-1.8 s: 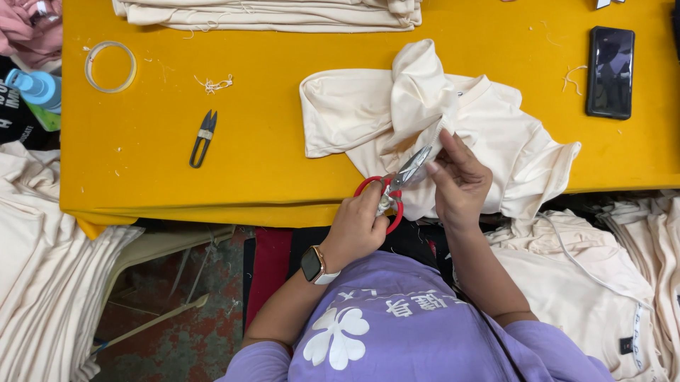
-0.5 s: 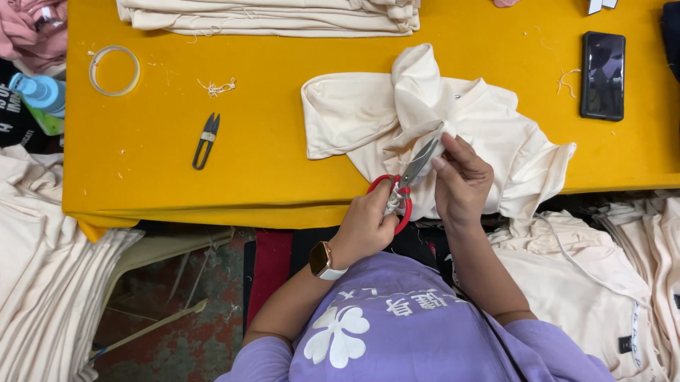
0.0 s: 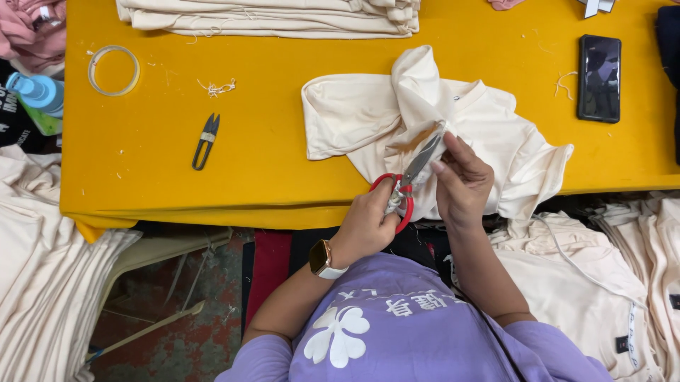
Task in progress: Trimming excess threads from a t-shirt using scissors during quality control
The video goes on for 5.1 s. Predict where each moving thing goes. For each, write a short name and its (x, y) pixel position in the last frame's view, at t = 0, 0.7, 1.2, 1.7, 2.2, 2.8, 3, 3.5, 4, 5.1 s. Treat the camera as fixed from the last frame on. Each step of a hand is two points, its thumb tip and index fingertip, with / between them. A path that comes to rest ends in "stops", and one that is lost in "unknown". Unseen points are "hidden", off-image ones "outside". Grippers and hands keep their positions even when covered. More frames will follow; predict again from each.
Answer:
red-handled scissors: (406, 183) (405, 181) (188, 130) (182, 133) stops
cream t-shirt: (446, 127) (447, 128) (447, 131) (444, 136) (450, 136) (449, 141) (434, 140) (371, 153) (415, 104) (388, 133)
left hand: (391, 215)/(398, 191) (398, 212)/(400, 184) (191, 147)/(181, 137) (393, 172)/(393, 161) (400, 155)/(408, 157) (407, 135)/(401, 105) (345, 89)/(355, 77) (60, 180)/(45, 126) outside (370, 218)/(361, 201)
right hand: (432, 165)/(452, 134) (425, 166)/(450, 128) (429, 145)/(437, 109) (430, 145)/(441, 106) (412, 150)/(425, 111) (480, 152)/(481, 159) (486, 211)/(488, 228) unknown

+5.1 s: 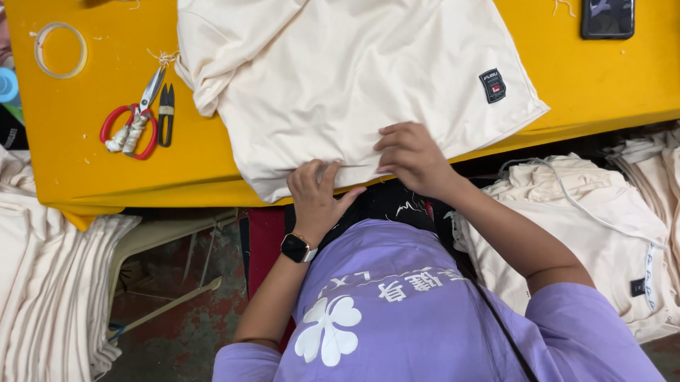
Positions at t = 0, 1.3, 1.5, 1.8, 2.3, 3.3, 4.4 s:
cream t-shirt: (356, 85) (367, 61) (365, 67) (370, 67) (369, 75) (348, 94) (333, 39)
left hand: (351, 182)/(337, 164) (356, 177)/(358, 157) (348, 178)/(357, 164) (353, 180)/(353, 169) (348, 175)/(353, 167) (183, 176)/(179, 181) (118, 120)/(122, 99)
right hand: (379, 164)/(383, 163) (547, 20)/(552, 24) outside/(604, 7) (487, 130)/(492, 103) (370, 174)/(366, 155) (499, 125)/(514, 124) (566, 84)/(553, 67)

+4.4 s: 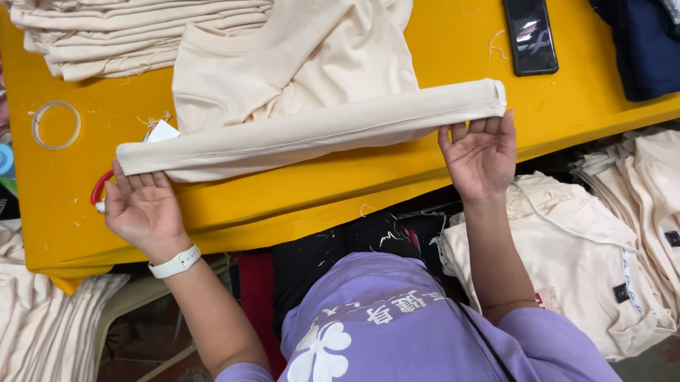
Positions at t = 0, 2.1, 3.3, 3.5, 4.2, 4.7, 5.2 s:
red-handled scissors: (104, 191) (104, 191) (104, 191) (104, 191) (91, 159) (314, 168) (241, 157)
cream t-shirt: (303, 95) (302, 106) (314, 131) (387, 84) (295, 81) (296, 83) (292, 87)
left hand: (110, 183)/(113, 163) (205, 198)/(177, 182) (147, 193)/(132, 177) (84, 127)/(82, 106) (114, 184)/(93, 172) (327, 182)/(312, 174) (287, 165)/(274, 158)

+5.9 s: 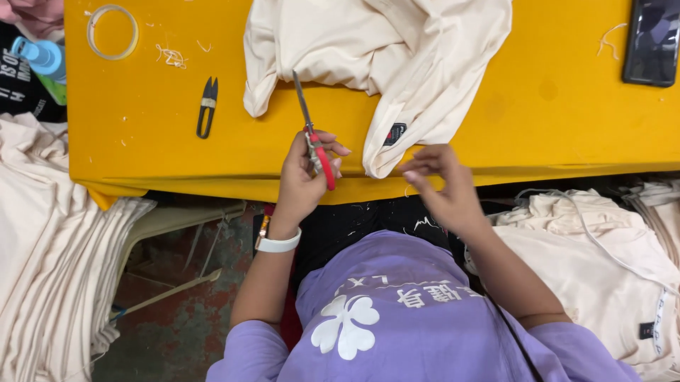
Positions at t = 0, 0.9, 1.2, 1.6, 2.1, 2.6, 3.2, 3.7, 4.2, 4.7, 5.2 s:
red-handled scissors: (311, 137) (352, 144) (350, 171) (349, 178) (356, 174) (387, 143) (363, 149) (349, 174) (352, 173) (350, 151) (344, 123)
left hand: (343, 160)/(333, 138) (390, 167)/(373, 148) (341, 191)/(339, 168) (336, 195)/(339, 173) (343, 197)/(344, 173) (379, 156)/(376, 146) (380, 163)/(372, 150) (336, 193)/(335, 170) (339, 196)/(339, 175) (363, 171)/(360, 148) (385, 134)/(369, 125)
right hand: (406, 175)/(415, 150) (392, 166)/(400, 133) (394, 159)/(408, 125) (395, 154)/(413, 121) (396, 150)/(415, 118) (389, 151)/(402, 123) (387, 155)/(399, 123) (389, 149)/(406, 114) (390, 147)/(408, 112) (403, 144)/(421, 100) (410, 143)/(422, 100)

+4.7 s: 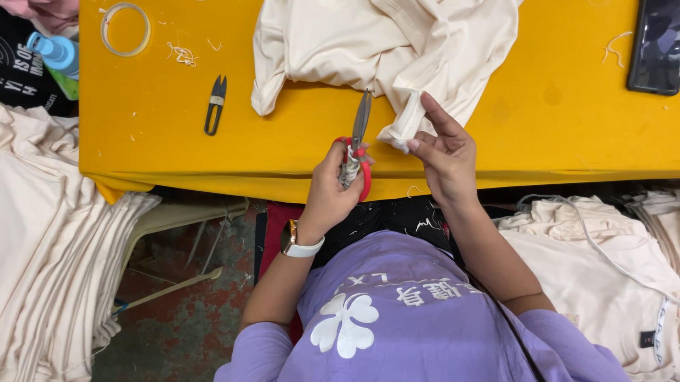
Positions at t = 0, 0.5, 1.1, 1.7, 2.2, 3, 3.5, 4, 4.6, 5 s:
red-handled scissors: (355, 150) (349, 122) (370, 169) (376, 170) (375, 172) (380, 184) (387, 177) (392, 177) stops
left hand: (367, 170)/(365, 147) (389, 133)/(374, 124) (358, 194)/(358, 168) (363, 196)/(367, 169) (363, 199)/(366, 177) (373, 213)/(369, 195) (378, 207)/(378, 186) (383, 206)/(383, 184) (388, 207)/(387, 186) (386, 209)/(388, 188)
right hand: (407, 144)/(425, 100) (414, 143)/(427, 101) (421, 143)/(437, 101) (415, 147)/(442, 104) (411, 149)/(438, 107) (414, 156)/(433, 114) (411, 159)/(436, 116) (418, 155)/(439, 119) stops

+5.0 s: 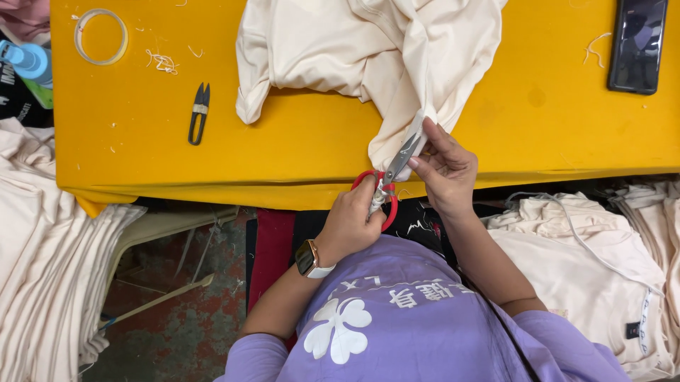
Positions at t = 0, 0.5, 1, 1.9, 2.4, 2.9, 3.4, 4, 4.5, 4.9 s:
right hand: (409, 162)/(431, 123) (412, 161)/(435, 123) (413, 162)/(434, 124) (415, 157)/(432, 127) (415, 156)/(433, 126) (406, 161)/(427, 121) (402, 160)/(423, 121) (401, 162)/(419, 123) (403, 149)/(407, 119) (396, 157)/(410, 117)

